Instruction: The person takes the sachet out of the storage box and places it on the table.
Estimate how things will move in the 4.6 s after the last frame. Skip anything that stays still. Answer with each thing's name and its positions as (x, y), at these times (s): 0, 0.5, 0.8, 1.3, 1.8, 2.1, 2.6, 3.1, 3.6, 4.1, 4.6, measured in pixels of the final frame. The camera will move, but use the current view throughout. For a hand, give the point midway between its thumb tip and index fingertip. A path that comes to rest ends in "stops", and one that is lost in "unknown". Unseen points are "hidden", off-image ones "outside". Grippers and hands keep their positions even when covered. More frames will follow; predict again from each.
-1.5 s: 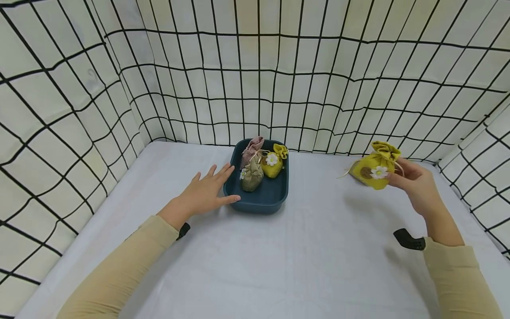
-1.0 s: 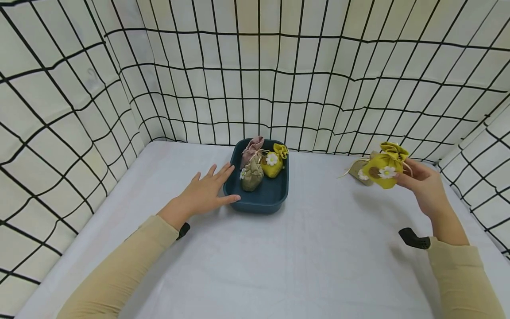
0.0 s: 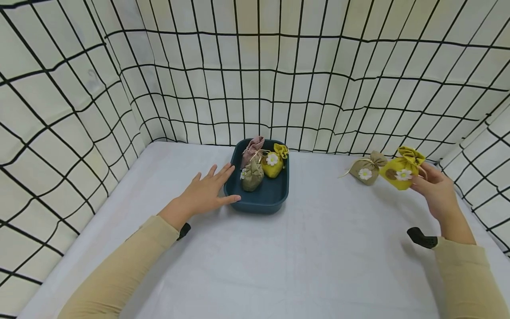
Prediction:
right hand: (399, 167) (402, 171) (400, 173) (401, 175) (402, 175) (404, 176) (402, 175) (402, 175) (409, 176) (424, 172) (427, 164)

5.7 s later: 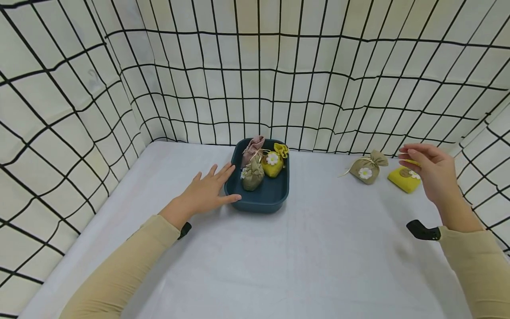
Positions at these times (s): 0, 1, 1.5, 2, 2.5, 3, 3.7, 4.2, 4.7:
right hand: (393, 148) (338, 152) (311, 156) (279, 167) (266, 165) (257, 163) (246, 171) (242, 170) (239, 170)

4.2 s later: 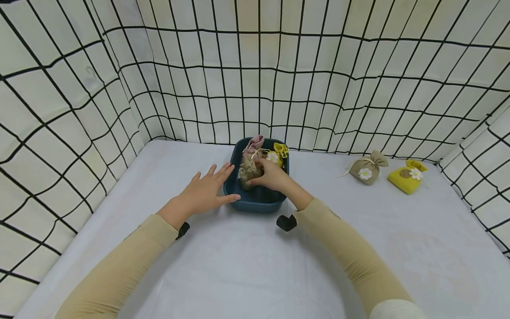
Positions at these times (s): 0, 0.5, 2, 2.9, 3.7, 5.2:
beige sachet with white flower: (249, 173) (249, 170) (250, 167) (265, 163) (277, 162) (312, 160)
right hand: (241, 170) (238, 170) (242, 164) (257, 160) (269, 160) (303, 158)

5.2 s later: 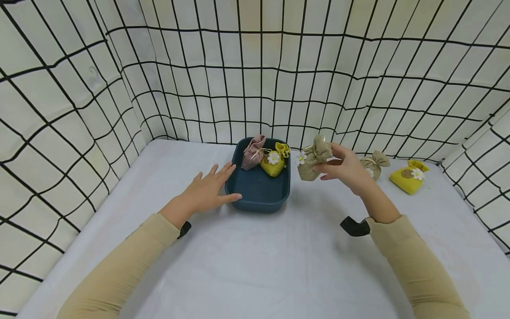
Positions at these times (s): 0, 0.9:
beige sachet with white flower: (314, 159) (352, 154)
right hand: (304, 158) (342, 151)

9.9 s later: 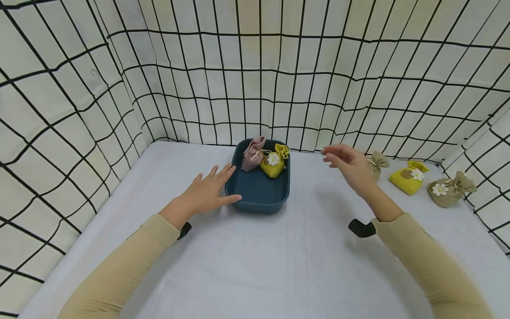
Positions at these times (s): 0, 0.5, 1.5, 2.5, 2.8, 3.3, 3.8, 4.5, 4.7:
right hand: (314, 152) (292, 150) (278, 152) (271, 152) (270, 151) (269, 150) (264, 151) (261, 153) (261, 154)

